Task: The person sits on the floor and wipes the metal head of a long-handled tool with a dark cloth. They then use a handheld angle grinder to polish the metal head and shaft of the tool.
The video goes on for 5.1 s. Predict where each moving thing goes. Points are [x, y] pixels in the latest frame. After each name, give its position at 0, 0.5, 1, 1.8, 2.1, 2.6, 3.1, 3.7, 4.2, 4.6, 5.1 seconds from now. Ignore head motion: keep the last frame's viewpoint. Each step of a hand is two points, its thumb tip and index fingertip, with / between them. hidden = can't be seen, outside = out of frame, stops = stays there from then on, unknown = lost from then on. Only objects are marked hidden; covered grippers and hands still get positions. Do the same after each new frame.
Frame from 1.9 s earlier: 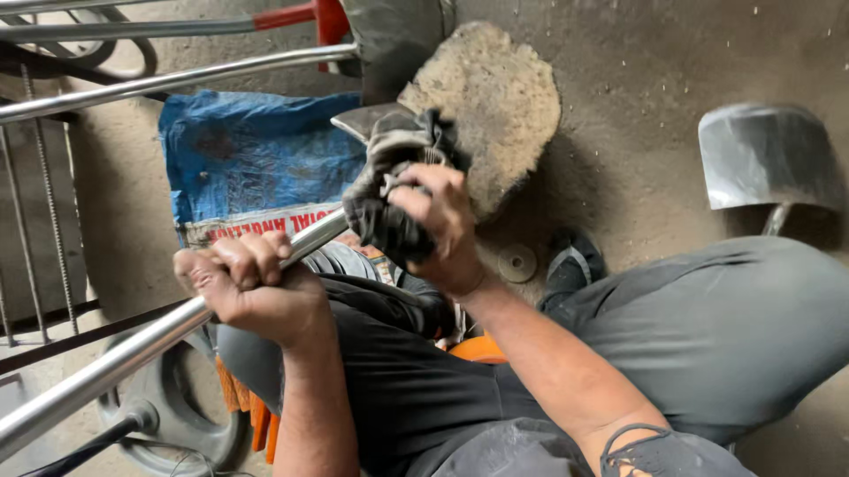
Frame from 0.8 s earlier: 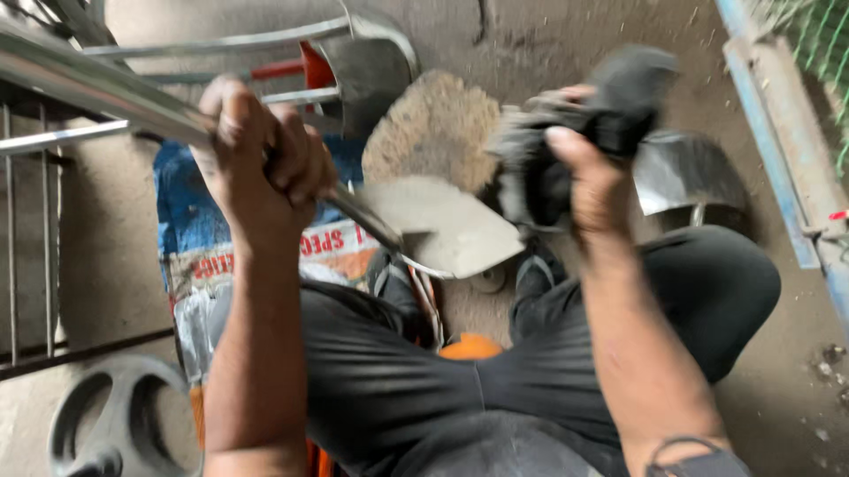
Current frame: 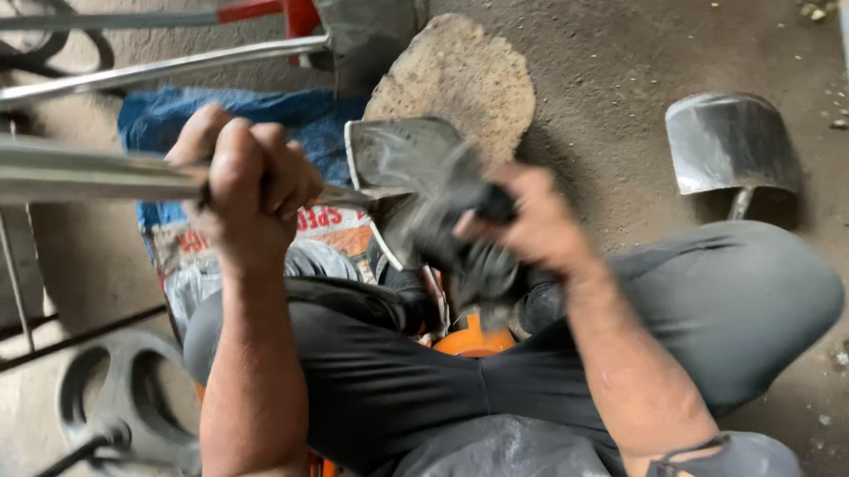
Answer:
steel shovel with shiny shaft: [338, 196] [329, 172] [331, 176] [328, 189] [327, 186] [326, 180] [344, 189] [348, 197] [351, 186] [325, 195] [318, 198]
dark wiping cloth: [464, 232] [469, 157] [463, 167] [409, 144] [453, 116] [400, 149] [396, 111] [412, 143] [415, 151] [442, 162] [434, 187]
left hand: [244, 117]/[241, 168] [179, 95]/[212, 126] [200, 86]/[226, 131] [227, 96]/[241, 142] [238, 102]/[240, 148] [231, 92]/[236, 139] [264, 110]/[265, 155] [281, 105]/[275, 148] [280, 114]/[269, 160] [242, 104]/[236, 151] [239, 88]/[247, 129]
right hand: [462, 231]/[463, 196] [464, 188]/[460, 164] [458, 183]/[459, 158] [395, 139]/[400, 114] [448, 105]/[447, 84] [398, 150]/[386, 126] [372, 104]/[392, 70] [411, 176]/[396, 135] [411, 170]/[384, 158] [452, 181]/[436, 166] [434, 210]/[431, 195]

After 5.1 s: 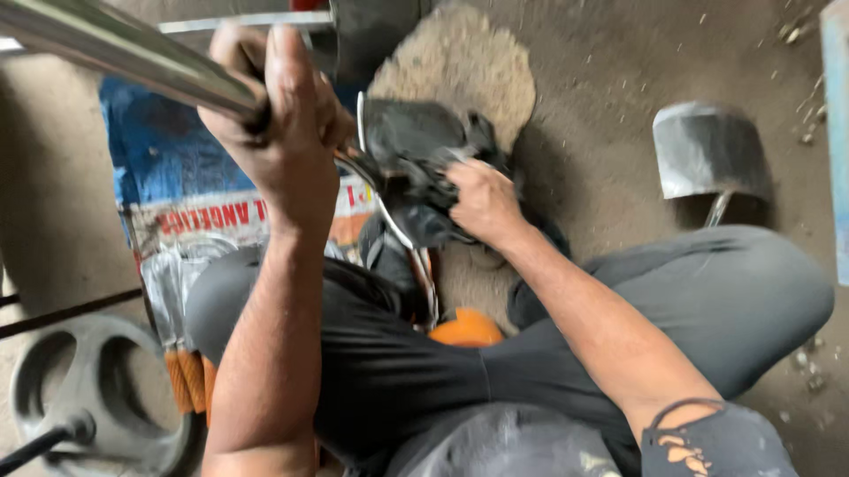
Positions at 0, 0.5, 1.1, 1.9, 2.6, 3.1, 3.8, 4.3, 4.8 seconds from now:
steel shovel with shiny shaft: [356, 163] [222, 88] [357, 149] [374, 159] [378, 149] [396, 155] [410, 147] [413, 152] [408, 145]
dark wiping cloth: [444, 172] [444, 165] [458, 222] [468, 164] [420, 137] [449, 137] [458, 118] [457, 121] [462, 110]
left hand: [292, 36]/[289, 83] [297, 36]/[303, 88] [289, 24]/[285, 74] [298, 45]/[295, 88] [308, 50]/[303, 96] [302, 46]/[289, 95] [296, 75]/[291, 110] [298, 81]/[291, 108] [292, 76]/[293, 116]
right hand: [442, 195]/[441, 180] [444, 196]/[440, 175] [462, 243]/[459, 230] [434, 186]/[445, 170] [403, 177]/[398, 141] [437, 168]/[443, 144] [434, 150]/[413, 125] [425, 137]/[415, 119] [424, 144]/[415, 135]

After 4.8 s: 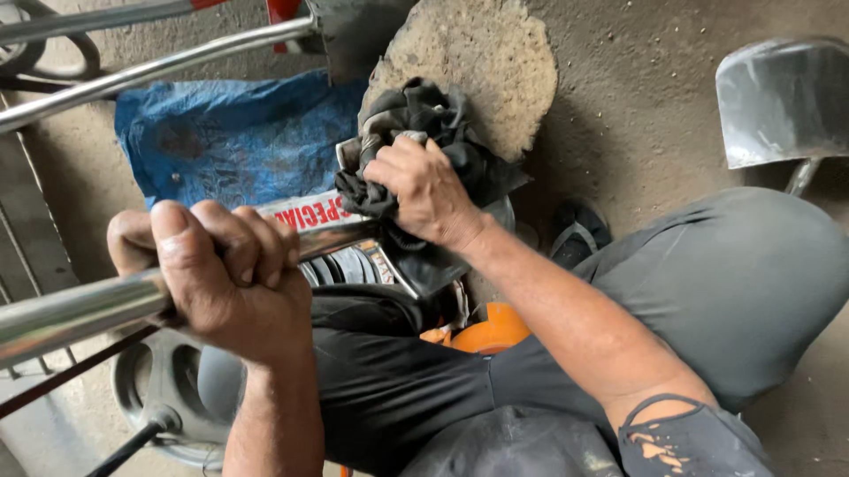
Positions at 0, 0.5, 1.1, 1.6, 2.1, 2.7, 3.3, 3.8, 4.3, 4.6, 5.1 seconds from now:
steel shovel with shiny shaft: [325, 240] [344, 246] [340, 250] [326, 240] [324, 230] [344, 225] [243, 169] [353, 222] [358, 207] [365, 163] [330, 121]
dark wiping cloth: [418, 146] [450, 103] [429, 98] [415, 237] [400, 223] [406, 130] [441, 240] [532, 182] [770, 95] [478, 183] [475, 254]
left hand: [174, 220]/[192, 251] [199, 240]/[215, 263] [200, 260]/[252, 299] [180, 199]/[205, 221] [190, 181]/[210, 213] [268, 191]/[270, 232] [327, 172]/[318, 195] [253, 80]/[279, 133] [205, 69]/[253, 119] [192, 35]/[242, 60] outside
right hand: [384, 189]/[373, 181] [409, 105]/[423, 85] [405, 114]/[410, 91] [412, 258]/[402, 223] [418, 250]/[415, 221] [402, 142]/[411, 101] [412, 252]/[421, 224] [521, 202]/[532, 172] outside [437, 211]/[446, 209] [463, 240]/[475, 219]

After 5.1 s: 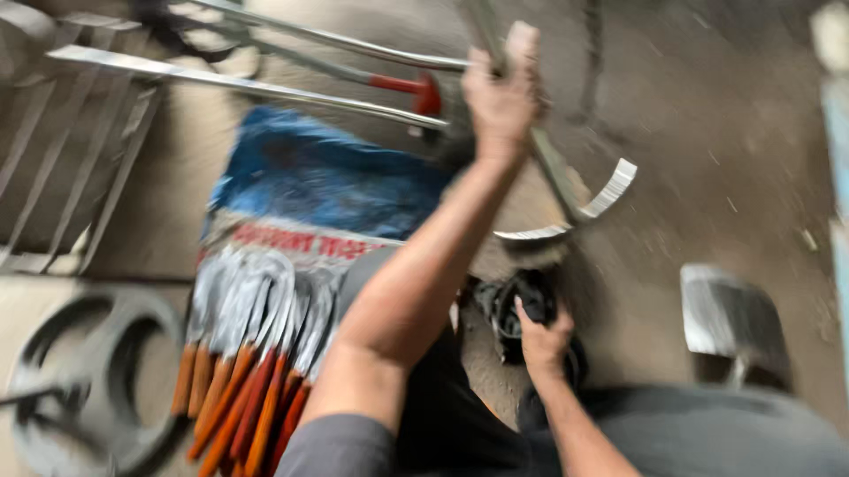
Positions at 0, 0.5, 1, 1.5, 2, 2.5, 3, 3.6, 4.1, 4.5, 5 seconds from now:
steel shovel with shiny shaft: [541, 152] [581, 161] [520, 97] [419, 25] [361, 42] [346, 46] [341, 45] [364, 61] stops
dark wiping cloth: [521, 307] [519, 304] [510, 294] [500, 293] [506, 287] [504, 279] [505, 281] [750, 304] [655, 421] [643, 444] [688, 443]
steel shovel with curved blade: [736, 339] [736, 339] [736, 339] [736, 339] [736, 339] [736, 339] [736, 339] [736, 339] [736, 339] [737, 423] [744, 377]
left hand: [538, 28]/[532, 49] [533, 84]/[539, 107] [472, 57]/[478, 65] outside/[390, 4] [389, 29]/[394, 35] [389, 45]/[385, 56] [373, 48]/[373, 65] [420, 37]/[415, 49] [493, 106]/[487, 106] [505, 119]/[499, 121] [557, 144]/[541, 144]
right hand: [519, 292]/[535, 281] [513, 294]/[526, 278] [507, 286]/[519, 272] [495, 285]/[513, 274] [503, 281]/[521, 273] [500, 273]/[519, 265] [501, 273]/[520, 264] [750, 318]/[799, 307] [650, 420]/[637, 429] [654, 426]/[638, 426] [732, 426]/[714, 410]

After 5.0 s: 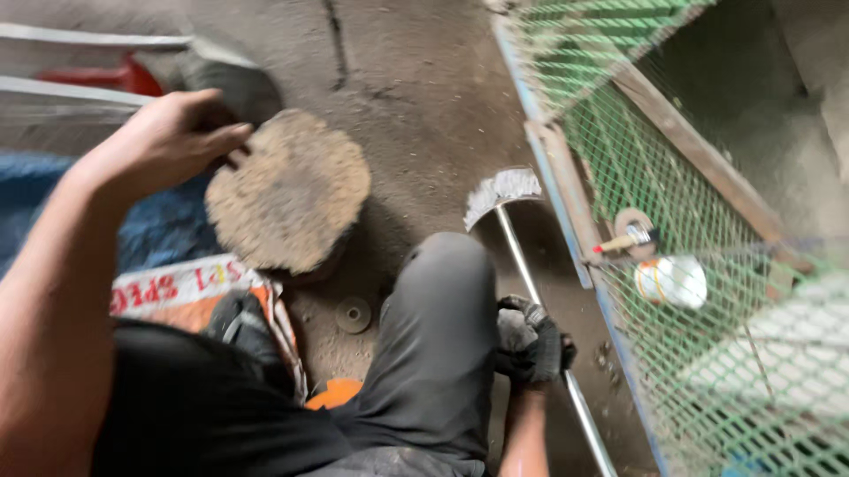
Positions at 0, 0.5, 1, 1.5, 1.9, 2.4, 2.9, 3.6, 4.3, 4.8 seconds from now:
dark wiping cloth: [528, 342] [581, 212] [408, 105] [295, 112] [258, 209] [374, 142] [311, 153] [317, 197] [316, 191] [320, 151]
steel shovel with curved blade: [524, 272] [537, 139] [377, 96] [236, 95] [179, 58] [252, 128] [259, 138] [217, 134] [162, 140] [157, 164]
left hand: [249, 132]/[241, 138] [276, 111]/[257, 111] [252, 102]/[262, 40] [203, 95]/[217, 51] [90, 13]/[133, 43] [130, 14]/[166, 59] [120, 12]/[142, 59] [65, 16]/[83, 49] outside outside/[13, 93]
right hand: [547, 311]/[535, 305] [652, 129]/[644, 114] [366, 116]/[359, 82] outside [259, 215]/[271, 193] [373, 122]/[392, 110] [303, 143]/[302, 137] [330, 194]/[332, 192] [287, 234]/[314, 212] [308, 173]/[318, 155]

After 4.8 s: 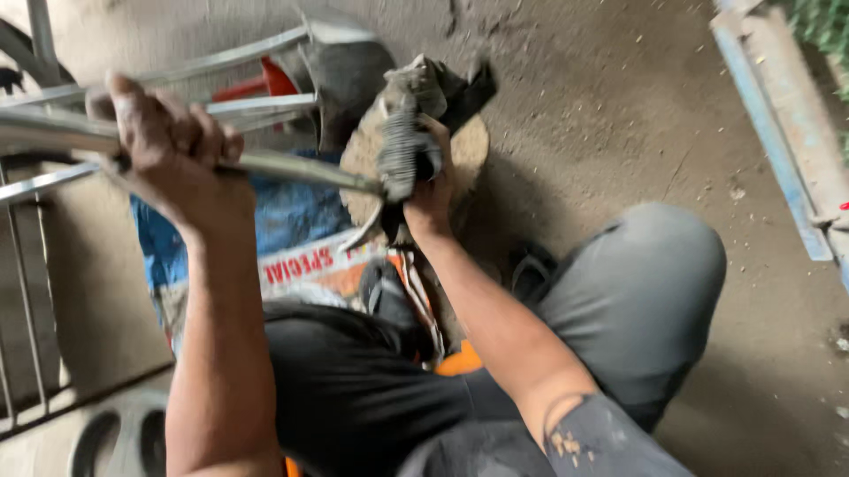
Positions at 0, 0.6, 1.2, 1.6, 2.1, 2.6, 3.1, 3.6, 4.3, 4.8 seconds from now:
dark wiping cloth: [422, 126] [459, 138] [488, 170] [408, 212] [416, 183] [358, 174] [339, 158] [381, 205] [395, 204] [372, 136]
steel shovel with curved blade: [285, 167] [291, 175] [288, 197] [278, 209] [268, 194] [275, 197] [273, 196] [277, 202] [275, 186] [213, 203]
left hand: [114, 87]/[163, 139] [134, 97]/[163, 130] [204, 76]/[220, 113] [184, 77]/[196, 120] [159, 99]/[168, 138] [188, 113]/[182, 145] [210, 139]/[207, 163] [188, 129]/[199, 157] [176, 126]/[190, 160] [256, 150]/[251, 179]
right hand: [412, 151]/[421, 130] [436, 165]/[458, 141] [470, 175]/[470, 163] [411, 228]/[402, 205] [398, 220]/[395, 211] [343, 171]/[327, 151] [342, 173]/[339, 140] [361, 220]/[366, 191] [393, 217]/[381, 203] [304, 134]/[290, 121]

